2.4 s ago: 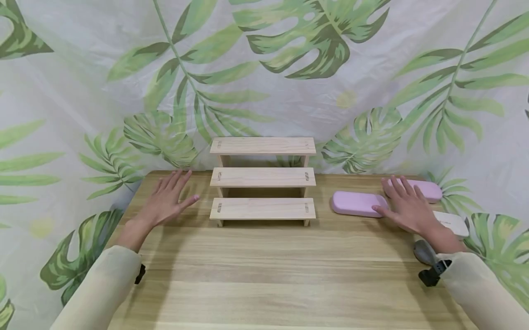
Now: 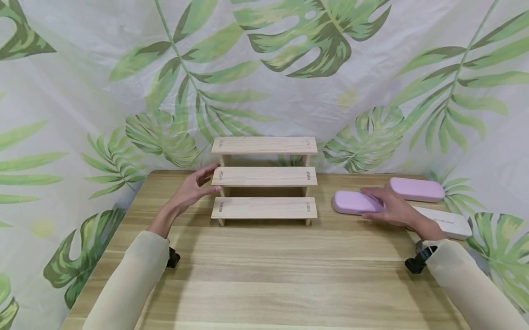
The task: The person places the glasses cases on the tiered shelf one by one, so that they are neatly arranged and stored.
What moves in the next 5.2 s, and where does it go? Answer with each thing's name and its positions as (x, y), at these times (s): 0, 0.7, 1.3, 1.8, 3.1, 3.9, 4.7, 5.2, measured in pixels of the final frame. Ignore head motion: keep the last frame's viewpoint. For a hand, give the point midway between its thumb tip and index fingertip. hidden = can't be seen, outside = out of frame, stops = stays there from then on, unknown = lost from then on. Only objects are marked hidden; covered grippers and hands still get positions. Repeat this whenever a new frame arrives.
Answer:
pink glasses case: (360, 203) (360, 203) (360, 203) (360, 204) (365, 190) (357, 181) (342, 169) (331, 163)
right hand: (350, 202) (348, 203) (347, 202) (347, 202) (351, 190) (347, 181) (333, 169) (322, 163)

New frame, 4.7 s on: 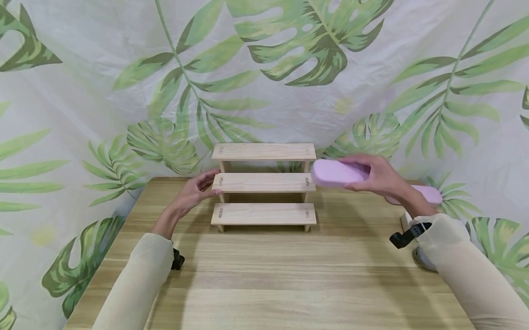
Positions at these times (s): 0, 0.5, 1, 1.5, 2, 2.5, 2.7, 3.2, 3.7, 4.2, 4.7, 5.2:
pink glasses case: (341, 174) (329, 168) (320, 165) (312, 161) (304, 158) (294, 156) (290, 156) (281, 155) (272, 152) (265, 150) (261, 146) (255, 145)
right hand: (331, 174) (320, 169) (311, 165) (304, 162) (295, 159) (285, 158) (281, 158) (272, 156) (263, 153) (256, 150) (251, 146) (246, 144)

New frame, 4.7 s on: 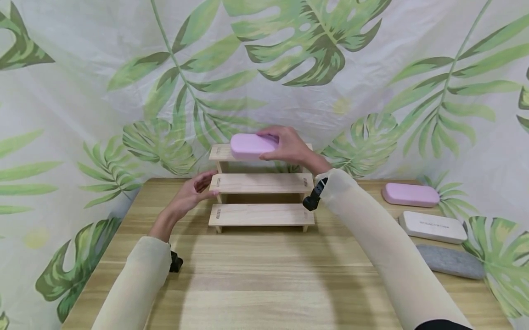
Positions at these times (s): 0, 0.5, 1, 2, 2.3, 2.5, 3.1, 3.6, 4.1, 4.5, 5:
pink glasses case: (259, 147) (253, 145) (249, 145) (239, 147) (237, 147) (236, 146) (233, 146) stops
right hand: (249, 146) (244, 145) (239, 145) (229, 146) (227, 145) (227, 146) (225, 146) (223, 145) (221, 145) (222, 145) (228, 143)

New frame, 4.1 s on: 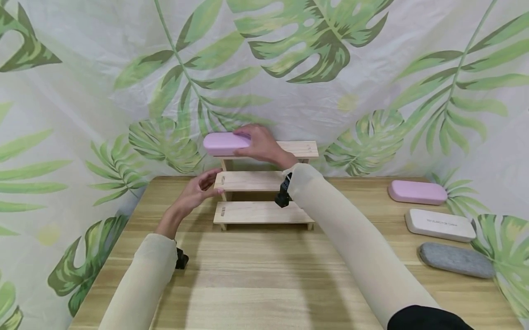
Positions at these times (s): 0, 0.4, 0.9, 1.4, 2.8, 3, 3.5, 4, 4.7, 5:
right hand: (225, 143) (227, 143) (232, 141) (242, 144) (281, 158) (288, 161) (309, 167) (330, 172) (353, 177) (359, 177)

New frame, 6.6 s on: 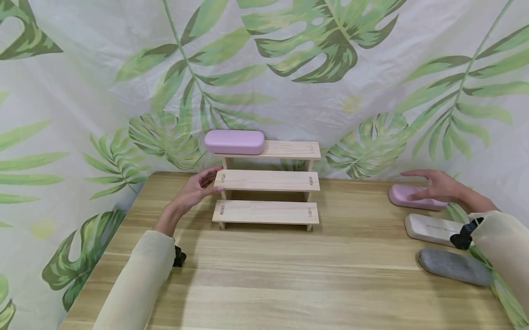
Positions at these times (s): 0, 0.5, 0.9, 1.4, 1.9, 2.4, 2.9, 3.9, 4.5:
pink glasses case: (418, 197) (418, 197) (418, 197) (416, 197) (416, 197) (415, 197) (415, 198) (416, 193) (408, 190)
right hand: (391, 186) (400, 189) (402, 192) (401, 196) (401, 196) (400, 197) (399, 197) (400, 192) (392, 190)

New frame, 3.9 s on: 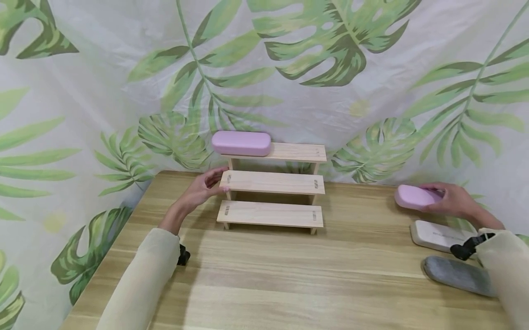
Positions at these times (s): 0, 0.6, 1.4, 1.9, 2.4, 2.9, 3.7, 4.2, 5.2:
pink glasses case: (423, 199) (416, 196) (406, 193) (399, 190) (393, 186) (385, 179) (373, 169) (365, 165) (350, 152)
right hand: (407, 198) (399, 195) (390, 192) (382, 190) (378, 184) (369, 178) (358, 168) (351, 165) (334, 152)

